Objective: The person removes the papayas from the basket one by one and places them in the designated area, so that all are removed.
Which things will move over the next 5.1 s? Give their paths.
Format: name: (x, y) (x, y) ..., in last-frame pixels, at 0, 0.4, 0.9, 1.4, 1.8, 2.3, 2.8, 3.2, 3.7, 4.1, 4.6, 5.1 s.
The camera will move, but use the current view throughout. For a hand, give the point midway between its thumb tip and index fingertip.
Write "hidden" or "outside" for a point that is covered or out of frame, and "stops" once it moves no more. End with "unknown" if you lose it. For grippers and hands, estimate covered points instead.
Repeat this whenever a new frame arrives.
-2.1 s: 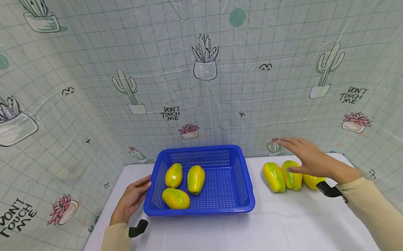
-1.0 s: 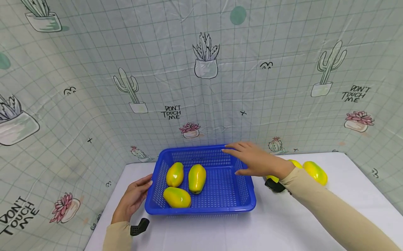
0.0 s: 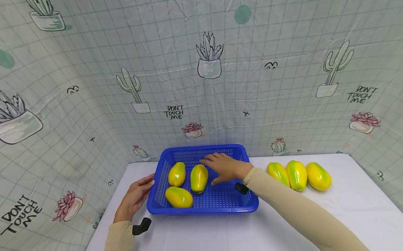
yellow-green papaya: (199, 178) (199, 178) (198, 180) (199, 180) (202, 181) (205, 182) (209, 183) (212, 185) (220, 177) (229, 169) (249, 165) (272, 178)
right hand: (207, 172) (202, 175) (196, 178) (197, 179) (200, 180) (203, 182) (207, 183) (211, 185) (218, 176) (227, 170) (248, 167) (270, 178)

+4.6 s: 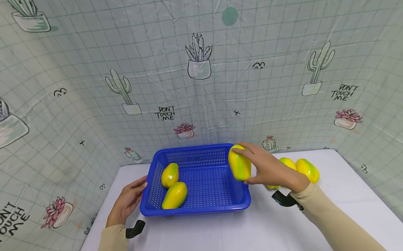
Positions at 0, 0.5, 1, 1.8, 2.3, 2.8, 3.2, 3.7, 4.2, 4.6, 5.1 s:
yellow-green papaya: (240, 163) (263, 174) (274, 195) (283, 204) (283, 203) (283, 203) (283, 194) stops
right hand: (240, 165) (261, 176) (274, 195) (281, 206) (281, 204) (281, 204) (273, 193) (244, 180) (220, 176) (206, 179) (194, 182)

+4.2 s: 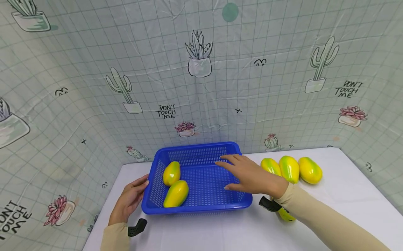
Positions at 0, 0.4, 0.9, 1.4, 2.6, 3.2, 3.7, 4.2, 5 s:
yellow-green papaya: (176, 195) (176, 195) (176, 195) (176, 195) (175, 197) (177, 197) (179, 198) (179, 199) (190, 197)
right hand: (222, 174) (208, 178) (195, 180) (185, 185) (177, 197) (184, 196) (181, 199) (181, 201) (192, 198)

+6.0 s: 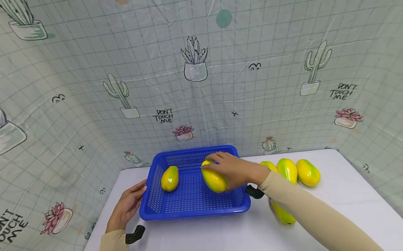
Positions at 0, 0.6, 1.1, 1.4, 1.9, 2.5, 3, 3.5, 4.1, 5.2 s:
yellow-green papaya: (214, 177) (232, 173) (251, 176) (266, 179) (289, 187) (309, 196) (313, 205) (313, 204) (311, 205) (304, 201)
right hand: (213, 179) (232, 175) (252, 176) (265, 178) (284, 185) (302, 195) (306, 202) (307, 205) (306, 207) (302, 203)

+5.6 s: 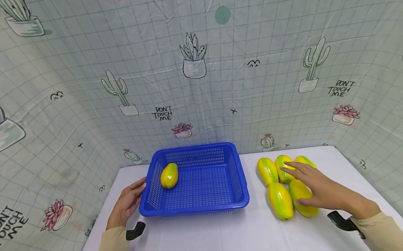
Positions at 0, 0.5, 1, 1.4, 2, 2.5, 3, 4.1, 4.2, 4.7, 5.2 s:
yellow-green papaya: (169, 176) (169, 176) (169, 176) (169, 176) (169, 176) (169, 176) (169, 176) (168, 177) (168, 178) (170, 183) (173, 187)
right hand: (288, 185) (257, 170) (231, 167) (212, 167) (194, 170) (183, 172) (176, 174) (169, 179) (168, 180) (169, 185) (173, 188)

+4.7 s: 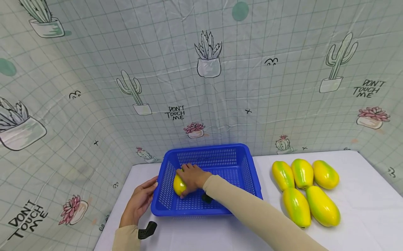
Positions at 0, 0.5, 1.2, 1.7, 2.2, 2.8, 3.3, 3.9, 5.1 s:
yellow-green papaya: (181, 183) (184, 187) (200, 179) (216, 173) (232, 171) (254, 166) (276, 166) (301, 175) (340, 190)
right hand: (180, 184) (184, 188) (198, 182) (215, 177) (229, 173) (251, 169) (273, 169) (295, 178) (335, 193)

